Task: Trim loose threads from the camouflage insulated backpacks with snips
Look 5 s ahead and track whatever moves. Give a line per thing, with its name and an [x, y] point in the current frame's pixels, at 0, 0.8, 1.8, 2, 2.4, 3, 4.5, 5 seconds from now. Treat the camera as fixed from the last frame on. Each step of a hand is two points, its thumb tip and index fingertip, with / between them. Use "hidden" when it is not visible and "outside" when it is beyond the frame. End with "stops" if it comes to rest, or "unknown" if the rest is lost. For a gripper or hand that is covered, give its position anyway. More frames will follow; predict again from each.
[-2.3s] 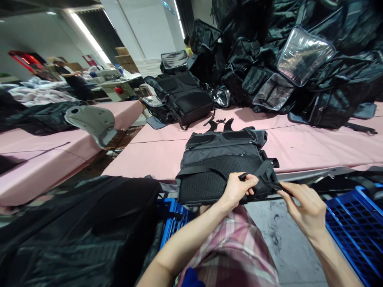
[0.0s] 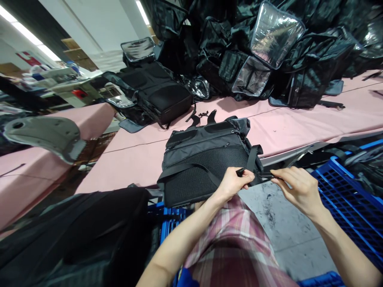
black thread snips: [269, 175] [267, 178] [269, 183] [290, 178] [273, 179] [305, 189] [265, 176] [264, 179]
left hand: [256, 176]/[254, 179] [257, 179]/[255, 182] [256, 182]/[258, 183] [249, 172]/[248, 174] [247, 171]/[245, 174] [252, 173]/[249, 176] [253, 175]/[250, 178] [256, 179]/[253, 182]
right hand: [274, 179]/[272, 173] [272, 181]/[270, 177] [276, 184]/[272, 181] [282, 178]/[279, 173] [269, 179]/[267, 174] [277, 183]/[275, 186] [269, 181]/[267, 175] [270, 185]/[268, 180]

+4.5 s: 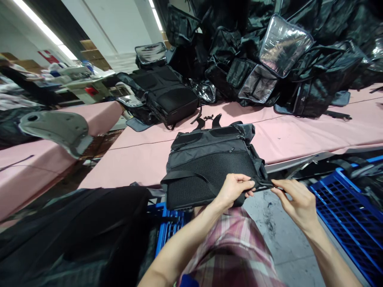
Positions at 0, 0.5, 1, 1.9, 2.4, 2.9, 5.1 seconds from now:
camouflage insulated backpack: [211, 165] [211, 166] [212, 167] [211, 166] [212, 165] [211, 165] [216, 173]
black thread snips: [270, 185] [269, 188] [272, 188] [275, 190] [280, 192] [267, 187] [266, 187]
left hand: [258, 182]/[254, 186] [261, 187]/[258, 190] [265, 187]/[260, 191] [268, 189]/[264, 192] [260, 186]/[257, 190] [260, 189]/[261, 187] [175, 185]/[170, 178]
right hand: [274, 190]/[272, 184] [276, 194]/[274, 189] [277, 193]/[275, 188] [270, 187]/[271, 184] [273, 192]/[275, 183] [271, 193]/[268, 188] [258, 185]/[266, 192]

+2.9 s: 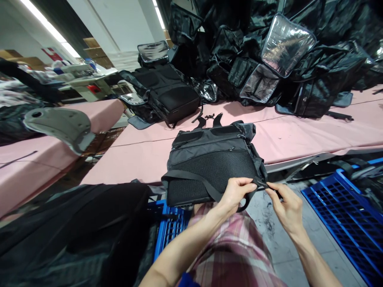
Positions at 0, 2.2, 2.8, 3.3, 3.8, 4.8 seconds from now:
camouflage insulated backpack: [211, 163] [216, 171] [212, 181] [216, 181] [214, 182] [231, 119]
black thread snips: [266, 186] [266, 187] [267, 180] [253, 175] [275, 171] [243, 138]
left hand: [259, 188]/[261, 186] [176, 183]/[171, 175] [174, 204]/[171, 196] [172, 181]/[173, 181] [158, 184]/[162, 186] [216, 141]/[222, 126]
right hand: [270, 191]/[268, 187] [258, 185]/[266, 191] [259, 177]/[260, 175] [248, 175]/[253, 170] [265, 171]/[268, 170] [255, 126]/[245, 129]

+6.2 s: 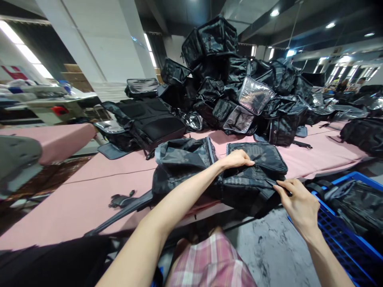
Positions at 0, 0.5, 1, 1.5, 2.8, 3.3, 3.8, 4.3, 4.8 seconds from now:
camouflage insulated backpack: [220, 174] [220, 176] [220, 176] [219, 178] [220, 179] [229, 176] [224, 176] [205, 193] [203, 198]
black thread snips: [273, 183] [272, 183] [257, 180] [258, 179] [279, 165] [269, 147] [253, 163] [223, 194] [231, 175]
left hand: [255, 164]/[245, 167] [256, 163]/[244, 166] [257, 164]/[243, 166] [255, 164]/[243, 166] [255, 166]/[248, 169] [183, 181]/[184, 167] [242, 149]/[231, 151] [193, 179]/[196, 164] [191, 183]/[195, 165]
right hand: [277, 184]/[278, 182] [276, 185]/[277, 182] [263, 182]/[263, 179] [258, 179]/[258, 177] [266, 166]/[268, 160] [261, 151]/[266, 153] unknown

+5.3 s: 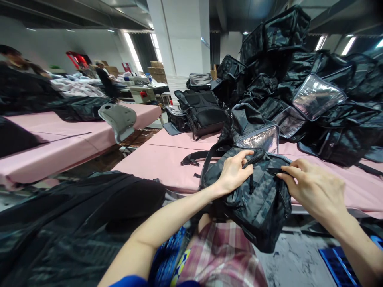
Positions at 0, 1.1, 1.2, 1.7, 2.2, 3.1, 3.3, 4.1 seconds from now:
camouflage insulated backpack: [251, 180] [255, 181] [255, 180] [255, 180] [255, 180] [227, 175] [224, 175] [217, 178]
black thread snips: [276, 171] [304, 191] [304, 193] [289, 195] [290, 193] [267, 202] [260, 207] [250, 209]
left hand: [250, 166]/[254, 154] [266, 173]/[269, 160] [265, 173]/[268, 160] [265, 173]/[267, 161] [263, 172]/[266, 161] [188, 179]/[187, 177] [179, 186]/[178, 181] [171, 181]/[171, 186]
right hand: [281, 173]/[284, 170] [297, 188]/[301, 189] [299, 195]/[298, 192] [288, 196]/[287, 191] [288, 195]/[287, 192] [263, 201]/[266, 193] [255, 207]/[257, 198] [248, 207]/[249, 200]

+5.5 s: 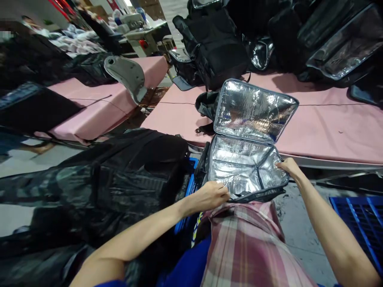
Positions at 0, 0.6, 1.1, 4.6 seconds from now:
black thread snips: [281, 163] [293, 169] [288, 178] [291, 189]
left hand: [224, 195]/[223, 195] [217, 190]/[219, 194] [251, 192]/[249, 194] [215, 149]/[215, 142]
right hand: [273, 157]/[281, 163] [286, 165]/[287, 166] [279, 178]/[286, 172] [277, 188]/[281, 194]

